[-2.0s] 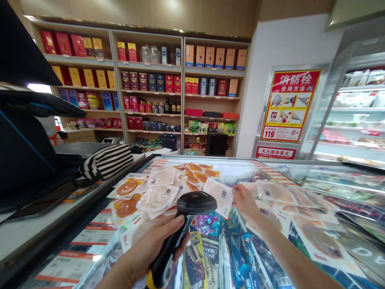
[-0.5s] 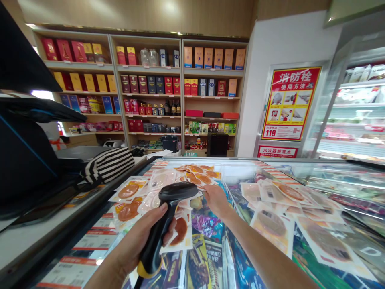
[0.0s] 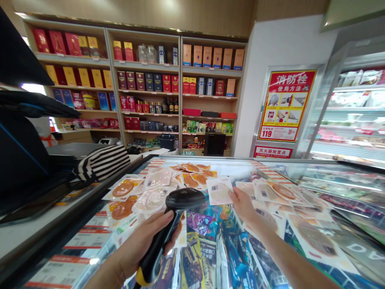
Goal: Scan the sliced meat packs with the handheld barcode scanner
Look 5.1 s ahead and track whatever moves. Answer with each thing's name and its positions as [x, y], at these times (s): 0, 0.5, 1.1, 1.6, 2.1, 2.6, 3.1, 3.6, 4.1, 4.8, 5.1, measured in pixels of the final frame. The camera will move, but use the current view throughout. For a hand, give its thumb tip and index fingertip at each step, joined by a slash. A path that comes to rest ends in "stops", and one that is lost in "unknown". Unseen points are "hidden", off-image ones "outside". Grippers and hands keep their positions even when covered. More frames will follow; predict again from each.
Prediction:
black and yellow barcode scanner: [168, 226] [170, 226] [163, 221] [165, 220] [167, 224] [171, 227] [173, 228] [176, 215] [169, 200] [172, 209] [171, 211]
sliced meat pack: [220, 191] [235, 184] [258, 180] [291, 194] stops
sliced meat pack: hidden hidden hidden hidden [214, 187] [210, 188] [207, 190] [218, 187] [253, 184] [235, 185] [235, 185]
left hand: [174, 211]/[178, 227] [176, 214]/[177, 229] [167, 209]/[173, 229] [168, 209]/[174, 229] [172, 211]/[176, 226] [178, 215]/[180, 228] [179, 215]/[180, 230] [181, 203]/[184, 214] [173, 187]/[177, 196] [176, 194]/[183, 205] [176, 196]/[183, 209]
right hand: [231, 192]/[230, 198] [248, 185]/[246, 187] [257, 188]/[250, 181] [208, 187]/[209, 189] [231, 186]/[228, 188] [227, 188]/[224, 190] [222, 192]/[219, 195] [233, 186]/[229, 187] [259, 185]/[257, 185] [201, 189]/[200, 191] [220, 191]/[219, 192]

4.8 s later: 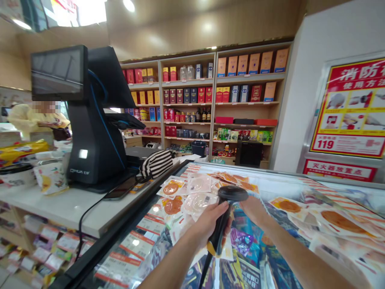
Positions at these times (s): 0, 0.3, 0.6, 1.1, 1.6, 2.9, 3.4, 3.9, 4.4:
black and yellow barcode scanner: [223, 215] [223, 217] [229, 221] [232, 225] [226, 216] [222, 209] [225, 217] [227, 220] [230, 223]
sliced meat pack: hidden [253, 200] [264, 204] [260, 204] [319, 199] hidden hidden hidden hidden
sliced meat pack: hidden hidden hidden hidden hidden hidden [244, 213] [268, 204] [290, 194]
left hand: [226, 202]/[232, 214] [228, 203]/[233, 218] [231, 206]/[236, 221] [237, 211]/[243, 221] [230, 205]/[234, 224] [226, 198]/[232, 207] [229, 202]/[236, 218] unknown
right hand: [242, 201]/[240, 203] [266, 208]/[265, 208] [283, 209]/[280, 210] [280, 208]/[278, 209] [293, 207]/[288, 203] unknown

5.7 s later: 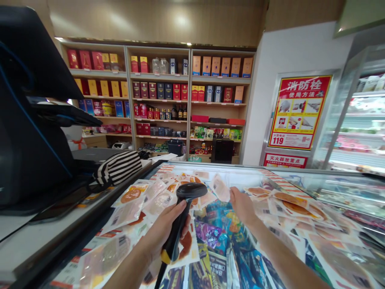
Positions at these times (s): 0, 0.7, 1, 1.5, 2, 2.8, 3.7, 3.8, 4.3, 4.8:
black and yellow barcode scanner: [180, 217] [187, 224] [184, 220] [178, 215] [171, 210] [175, 216] [180, 220] [177, 218] [175, 215] [176, 215]
sliced meat pack: [220, 189] [239, 188] [280, 182] [286, 191] [295, 199] [295, 199] hidden hidden hidden hidden
sliced meat pack: hidden hidden hidden [196, 199] [204, 197] [216, 195] [258, 172] [264, 179] [265, 193] [265, 193]
left hand: [186, 200]/[189, 213] [190, 210]/[196, 220] [190, 204]/[195, 216] [185, 200]/[187, 214] [176, 194]/[179, 207] [182, 199]/[187, 208] [186, 203]/[191, 214] [184, 200]/[189, 211] stops
right hand: [230, 193]/[228, 194] [254, 192]/[249, 189] [300, 187]/[298, 182] [281, 196]/[276, 191] unknown

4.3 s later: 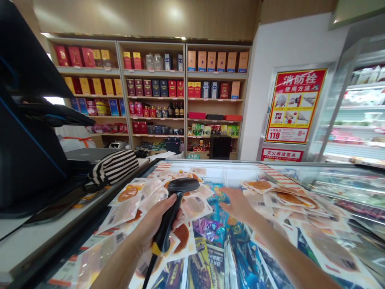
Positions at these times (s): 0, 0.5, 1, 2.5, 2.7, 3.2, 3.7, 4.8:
black and yellow barcode scanner: [171, 211] [172, 211] [184, 223] [168, 212] [173, 217] [180, 222] [176, 219] [167, 201]
sliced meat pack: [196, 206] [200, 201] [218, 191] hidden hidden hidden hidden hidden
sliced meat pack: hidden hidden hidden [210, 192] [224, 193] [228, 185] [251, 171] hidden
left hand: [177, 196]/[183, 204] [178, 196]/[184, 204] [190, 209]/[192, 220] [176, 197]/[179, 209] [182, 201]/[182, 216] [188, 207]/[187, 221] [185, 203]/[185, 216] [171, 192]/[176, 202]
right hand: [224, 201]/[222, 191] [205, 205]/[207, 197] [229, 189]/[226, 188] [220, 196]/[215, 195] [237, 195]/[230, 196] [239, 190]/[237, 187] [263, 182]/[260, 177] [194, 174]/[195, 171]

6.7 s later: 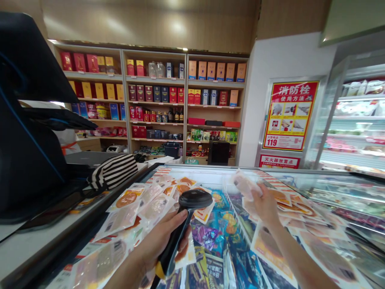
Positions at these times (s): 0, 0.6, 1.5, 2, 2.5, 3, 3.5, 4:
black and yellow barcode scanner: [180, 226] [172, 220] [171, 220] [177, 224] [181, 227] [174, 222] [172, 221] [177, 224]
sliced meat pack: [245, 185] [271, 192] hidden hidden hidden hidden hidden hidden
sliced meat pack: hidden [201, 204] [200, 213] [220, 200] [228, 195] [283, 193] [287, 195] [287, 195]
sliced meat pack: hidden hidden hidden [202, 213] [202, 213] [202, 213] [202, 213] [229, 191]
left hand: [188, 210]/[187, 224] [180, 203]/[182, 214] [179, 203]/[182, 216] [186, 209]/[187, 223] [188, 211]/[188, 225] [181, 205]/[184, 218] [180, 204]/[182, 217] [184, 208]/[187, 220]
right hand: [254, 191]/[253, 187] [276, 194]/[272, 188] [206, 217]/[210, 220] [234, 196]/[235, 191] [243, 190]/[243, 185] [286, 192]/[280, 189] [201, 229]/[199, 214] [238, 194]/[234, 192]

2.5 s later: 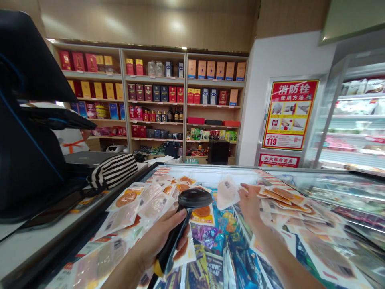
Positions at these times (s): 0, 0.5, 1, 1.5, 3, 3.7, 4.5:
black and yellow barcode scanner: [180, 226] [173, 220] [171, 219] [176, 222] [166, 218] [176, 227] [181, 231]
sliced meat pack: [227, 193] [282, 191] [286, 193] [286, 193] hidden hidden hidden
sliced meat pack: [202, 213] [202, 213] [201, 211] [228, 190] hidden hidden hidden
sliced meat pack: hidden [203, 192] [203, 192] [203, 192] [198, 194] [226, 186] [236, 191]
left hand: [187, 209]/[187, 223] [180, 204]/[183, 217] [179, 202]/[181, 215] [183, 206]/[186, 218] [175, 200]/[176, 214] [187, 210]/[186, 225] [188, 214]/[191, 229]
right hand: [242, 189]/[242, 183] [285, 190]/[279, 188] [201, 227]/[199, 213] [237, 193]/[233, 191] [199, 201]/[197, 196] [238, 190]/[236, 189] [244, 193]/[241, 193]

